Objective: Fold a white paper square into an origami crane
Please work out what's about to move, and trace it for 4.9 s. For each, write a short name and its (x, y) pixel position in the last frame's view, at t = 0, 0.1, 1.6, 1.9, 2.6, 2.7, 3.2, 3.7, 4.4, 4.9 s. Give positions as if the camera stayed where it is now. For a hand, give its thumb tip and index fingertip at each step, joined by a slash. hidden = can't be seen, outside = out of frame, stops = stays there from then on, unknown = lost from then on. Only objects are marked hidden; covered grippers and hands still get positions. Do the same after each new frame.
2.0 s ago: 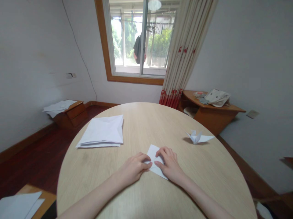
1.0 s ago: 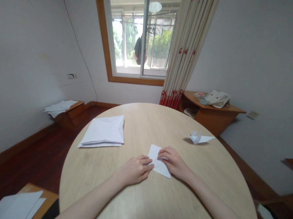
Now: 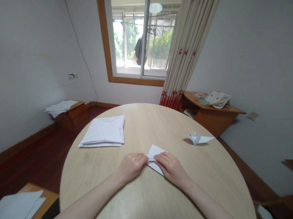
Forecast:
white paper being folded into a crane: (157, 159) (157, 159) (156, 166) (154, 169) (151, 172) (150, 172) (150, 173) (150, 171) (150, 165) (151, 165)
left hand: (147, 161)/(149, 162) (148, 160)/(150, 158) (149, 155)/(148, 159) (149, 157)/(145, 162) (148, 163)/(144, 162) (148, 164)/(143, 162) (143, 167)/(145, 161) (143, 165)/(146, 162) (144, 162)/(150, 160) (150, 185)/(151, 158)
right hand: (156, 161)/(152, 161) (157, 160)/(152, 160) (159, 159)/(154, 157) (164, 152)/(153, 161) (154, 164)/(155, 166) (155, 164)/(155, 165) (156, 163)/(152, 160) (154, 172)/(147, 159) (156, 164)/(149, 157) (156, 187)/(150, 157)

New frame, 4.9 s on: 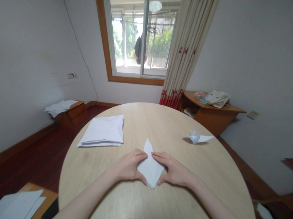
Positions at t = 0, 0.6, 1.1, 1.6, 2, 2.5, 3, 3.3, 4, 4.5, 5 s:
white paper being folded into a crane: (150, 165) (151, 165) (150, 162) (151, 162) (150, 161) (151, 160) (148, 158) (148, 157) (148, 157) stops
left hand: (149, 184)/(150, 158) (149, 176)/(150, 156) (153, 173)/(151, 149) (153, 174)/(148, 144) (153, 172)/(148, 151) (153, 173)/(148, 150) (151, 171)/(147, 153) (150, 168)/(149, 154) (149, 162)/(145, 156) (148, 160)/(145, 153) (148, 160)/(142, 152)
right hand: (156, 187)/(150, 156) (154, 175)/(150, 157) (157, 163)/(153, 161) (164, 157)/(161, 156) (163, 156)/(154, 151) (162, 157)/(152, 150) (156, 159)/(150, 153) (156, 160)/(150, 155) (155, 160)/(150, 156) (155, 159)/(151, 157) (156, 160)/(150, 154)

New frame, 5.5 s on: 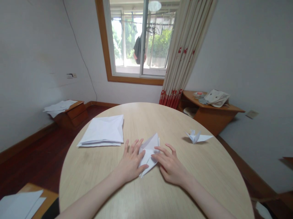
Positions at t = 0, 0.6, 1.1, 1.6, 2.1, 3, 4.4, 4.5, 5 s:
left hand: (149, 166)/(146, 153) (148, 169)/(150, 157) (149, 164)/(146, 162) (150, 167)/(146, 160) (149, 167)/(146, 160) (145, 164)/(146, 160) (153, 169)/(152, 168) (153, 169)/(151, 168) (147, 162)/(150, 160)
right hand: (161, 164)/(151, 158) (159, 162)/(159, 166) (157, 161)/(158, 166) (156, 161)/(157, 166) (156, 162)/(155, 164) (161, 161)/(154, 160) (159, 161)/(153, 160) (159, 161)/(153, 160) (159, 163)/(150, 158)

